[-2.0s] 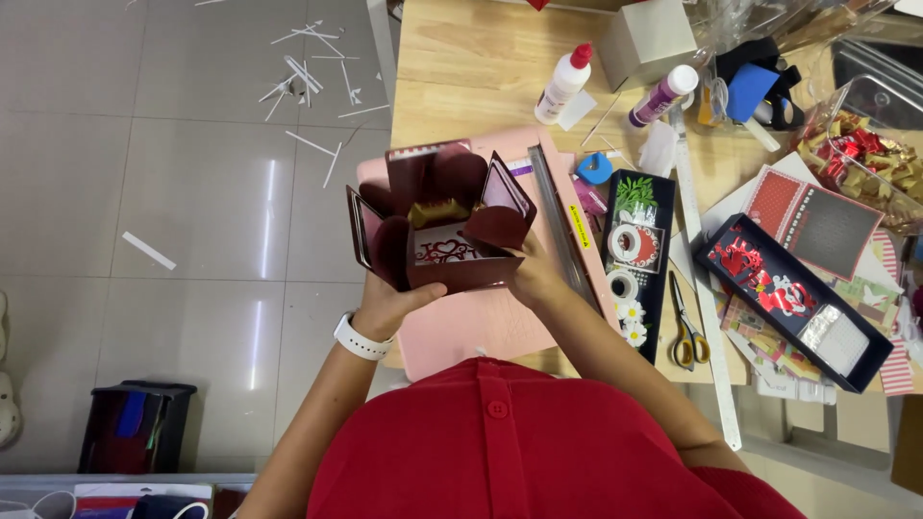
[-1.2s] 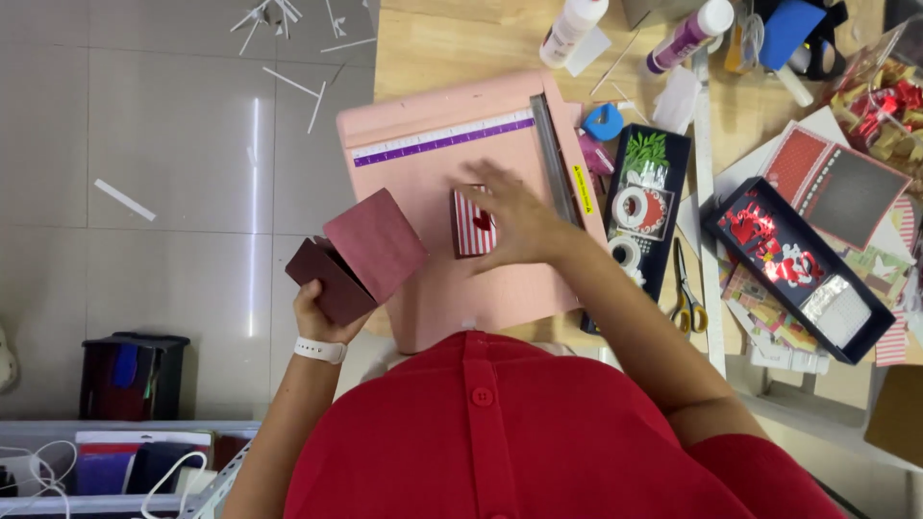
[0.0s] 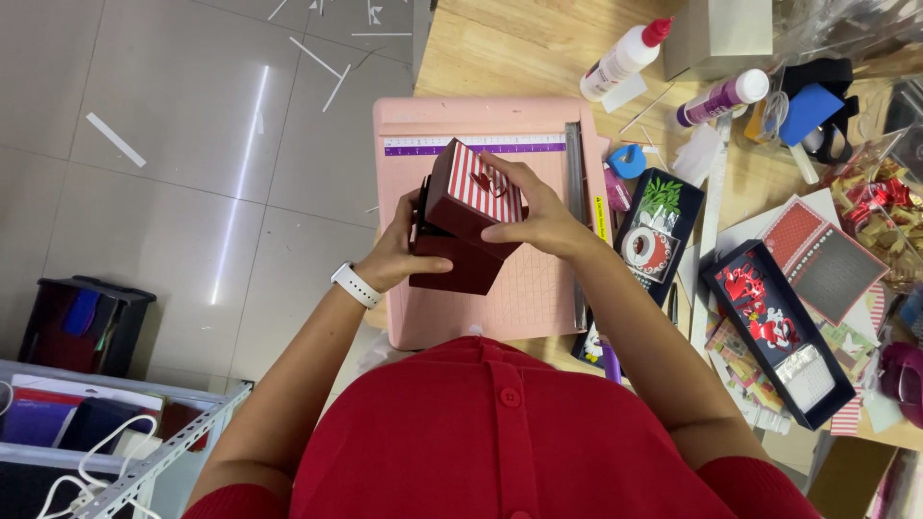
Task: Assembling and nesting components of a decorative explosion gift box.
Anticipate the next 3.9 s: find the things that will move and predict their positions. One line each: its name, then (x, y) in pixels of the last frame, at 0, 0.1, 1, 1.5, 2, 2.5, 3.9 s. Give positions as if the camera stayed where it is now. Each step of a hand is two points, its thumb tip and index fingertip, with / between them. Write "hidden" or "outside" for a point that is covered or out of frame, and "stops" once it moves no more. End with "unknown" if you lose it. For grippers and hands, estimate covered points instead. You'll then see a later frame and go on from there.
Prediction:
maroon explosion box base: (456, 257) (457, 256) (453, 244) (461, 236) (467, 231) (458, 236) (433, 242)
striped box lid with hearts: (473, 195) (470, 195) (459, 224) (495, 202) (493, 196) (491, 199) (439, 236)
red explosion box base: hidden hidden hidden outside outside hidden (531, 262)
red 'I love you' lid: hidden hidden hidden hidden outside hidden (526, 207)
left hand: (456, 273)/(435, 192) (455, 277)/(433, 194) (453, 300)/(417, 175) (449, 278)/(418, 181) (446, 285)/(403, 198) (446, 276)/(410, 185) (413, 264)/(417, 158)
right hand: (483, 241)/(484, 156) (485, 249)/(482, 158) (471, 279)/(456, 189) (514, 143)/(543, 45) outside unknown

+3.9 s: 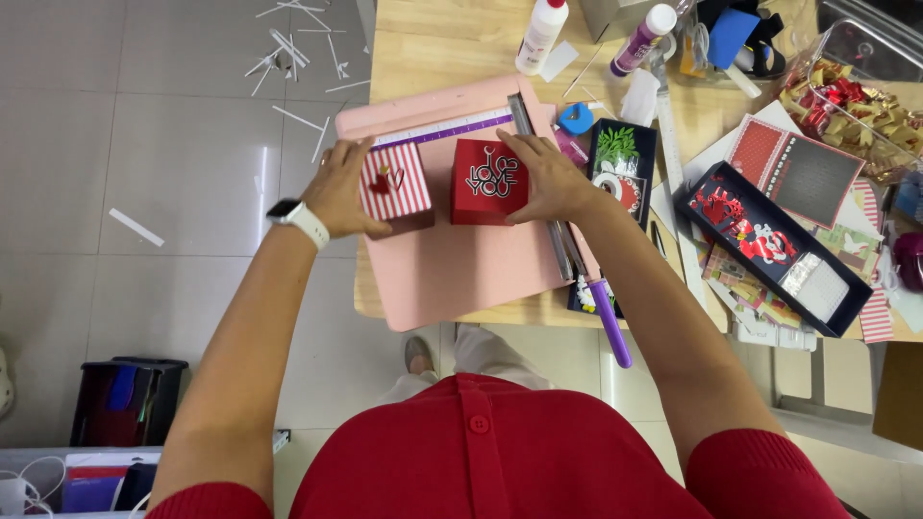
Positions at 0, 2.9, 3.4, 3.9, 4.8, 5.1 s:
maroon explosion box base: (404, 212) (425, 297) (425, 297) (425, 297) (417, 279) (425, 269)
striped box lid with hearts: (392, 183) (408, 247) (399, 252) (399, 252) (437, 272) (645, 171)
red explosion box base: (483, 195) (431, 170) stops
red 'I love you' lid: (490, 174) (470, 144) (459, 154) stops
left hand: (391, 237)/(374, 142) (401, 296)/(394, 214) (310, 213)/(341, 178) (406, 209)/(397, 172) (330, 286)/(331, 281) (325, 269)/(329, 260)
right hand: (511, 227)/(499, 132) (481, 198)/(485, 94) (627, 294)/(575, 101) (402, 211)/(380, 176) (466, 317)/(475, 310) (626, 213)/(641, 217)

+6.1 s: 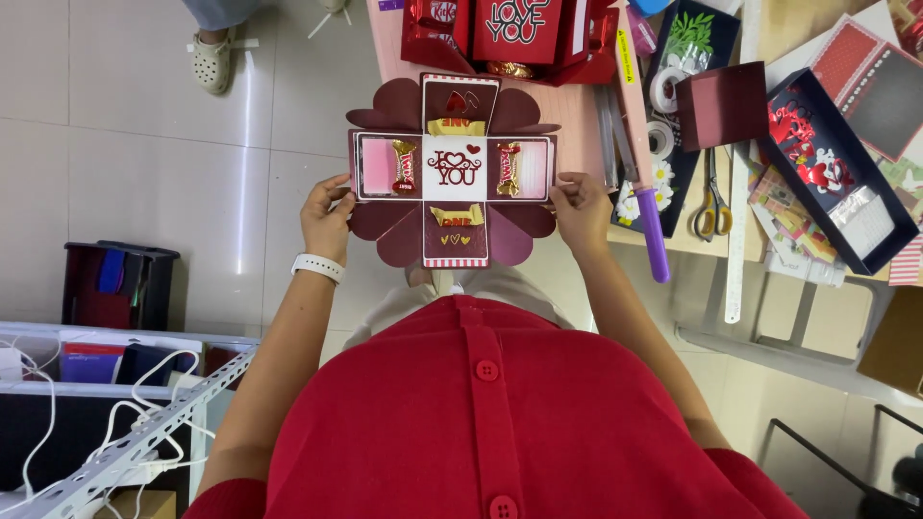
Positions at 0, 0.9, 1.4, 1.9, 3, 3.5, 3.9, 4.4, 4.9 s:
maroon explosion box base: (454, 170) (451, 174) (451, 175) (457, 170) (479, 177) (486, 193) (504, 167) (543, 118) (560, 30)
left hand: (351, 193)/(350, 177) (416, 202)/(426, 179) (367, 232)/(327, 163) (426, 229)/(393, 132) (471, 257)/(421, 112) (483, 271)/(444, 124) (498, 235)/(437, 93) (534, 178)/(473, 45) (565, 100)/(545, 6)
right hand: (555, 188)/(561, 177) (523, 193)/(512, 175) (544, 214)/(563, 149) (505, 216)/(532, 122) (524, 188)/(555, 93) (509, 248)/(546, 142) (517, 260)/(607, 102) (629, 137)/(692, 65) (702, 156)/(716, 145)

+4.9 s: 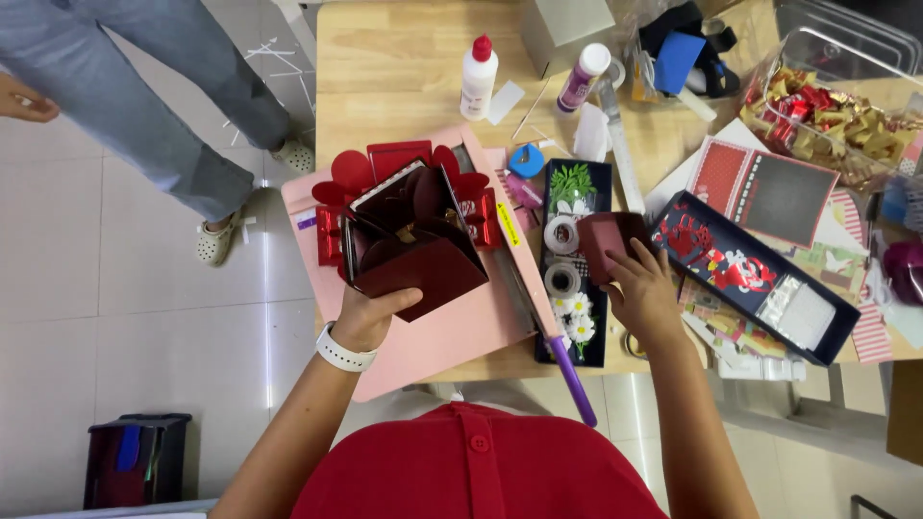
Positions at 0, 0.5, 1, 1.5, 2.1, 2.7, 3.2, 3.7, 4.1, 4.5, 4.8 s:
maroon explosion box base: (412, 245) (435, 246) (404, 275) (388, 291) (379, 315) (379, 335) (381, 330) (379, 330) (379, 333) stops
striped box lid with hearts: (613, 245) (546, 222) (450, 226) (500, 209) (410, 262) (393, 276) (392, 275) (391, 267) (386, 272) (384, 280) (389, 287)
left hand: (430, 298)/(395, 230) (445, 309)/(425, 227) (408, 324)/(394, 256) (382, 347)/(343, 237) (377, 336)/(346, 246) (376, 345)/(350, 246) (380, 346)/(351, 238) (380, 335)/(357, 239) (377, 337)/(350, 236) (370, 353)/(329, 233) (371, 360)/(332, 229)
right hand: (602, 287)/(611, 275) (591, 184)/(560, 186) (486, 257)/(467, 190) (521, 234)/(502, 197) (408, 307)/(419, 227) (390, 323)/(395, 241) (388, 323)/(394, 242) (386, 315)/(397, 234) (384, 325)/(387, 239) (387, 338)/(383, 240) (389, 349)/(382, 255)

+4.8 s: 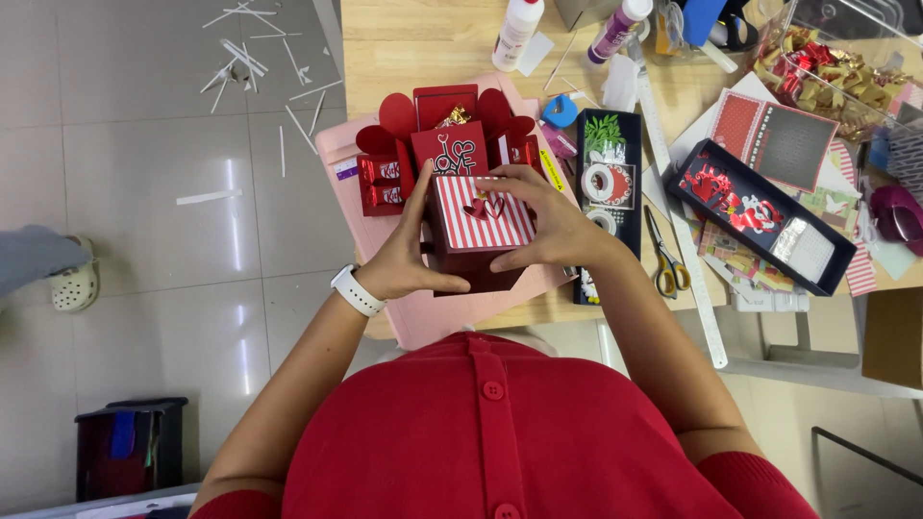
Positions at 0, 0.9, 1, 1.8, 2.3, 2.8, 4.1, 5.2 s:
maroon explosion box base: (476, 267) (491, 249) (488, 228) (356, 62) (315, 115) (331, 142) (458, 190) (430, 212)
striped box lid with hearts: (483, 216) (491, 240) (488, 219) (292, 53) (260, 119) (286, 153) (444, 155) (422, 194)
red explosion box base: (444, 144) (444, 144) (444, 144) (453, 170) (445, 145) (416, 70) (407, 27) (407, 27)
red 'I love you' lid: (450, 151) (450, 151) (450, 151) (450, 151) (443, 146) (409, 60) (409, 15) (409, 15)
left hand: (469, 288)/(426, 159) (483, 232)/(445, 171) (477, 204)/(452, 160) (293, 38)/(335, 62) (249, 111)/(281, 112) (273, 152)/(300, 146) (418, 136)/(411, 155) (449, 246)/(378, 167)
right hand: (492, 274)/(478, 183) (538, 256)/(534, 204) (561, 231)/(539, 179) (479, 116)/(484, 121) (485, 97)/(481, 97) (467, 34)/(465, 36) (487, 148)/(481, 138) (463, 196)/(467, 162)

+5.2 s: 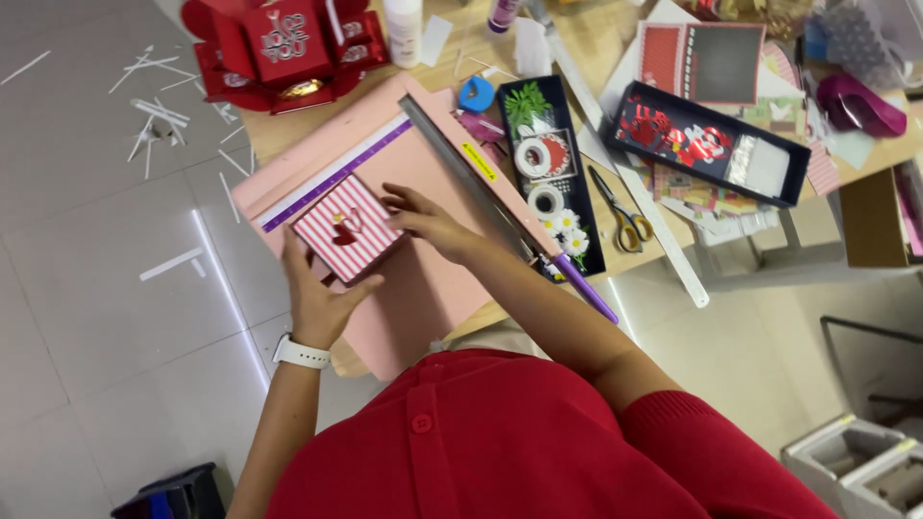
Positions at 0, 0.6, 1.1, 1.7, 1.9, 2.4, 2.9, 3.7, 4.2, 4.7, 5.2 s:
maroon explosion box base: (358, 248) (351, 235) (351, 235) (351, 235) (351, 235) (351, 235) (354, 221) (371, 234) (373, 233) (379, 222) (375, 222)
striped box lid with hearts: (348, 229) (329, 227) (329, 227) (329, 227) (329, 227) (329, 227) (335, 228) (348, 229) (351, 225) (346, 234) (336, 236)
red-and-white striped paper strip: hidden hidden hidden (460, 129) (459, 111) (505, 145) (497, 173) (497, 173) (497, 173) (497, 173) hidden
red-and-white striped paper strip: hidden (455, 114) (455, 114) (455, 114) (455, 114) (455, 114) (448, 124) (454, 112) (451, 111) (467, 118) (352, 204)
left hand: (382, 281)/(286, 221) (276, 284)/(272, 284) (315, 280)/(304, 268) (324, 279)/(310, 281) (320, 283)/(310, 288) (314, 285)/(300, 286) (354, 281)/(280, 205) (353, 286)/(368, 185) (358, 257)/(408, 197) (364, 261)/(358, 209) (378, 274)/(305, 203)
right hand: (386, 223)/(386, 182) (507, 151)/(522, 131) (472, 132)/(465, 116) (468, 117)/(455, 109) (473, 86)/(466, 93) (504, 113)/(489, 123) (463, 132)/(459, 124) (475, 132)/(474, 126) (474, 125)/(443, 91) (478, 96)/(474, 93) (366, 172)/(363, 159)

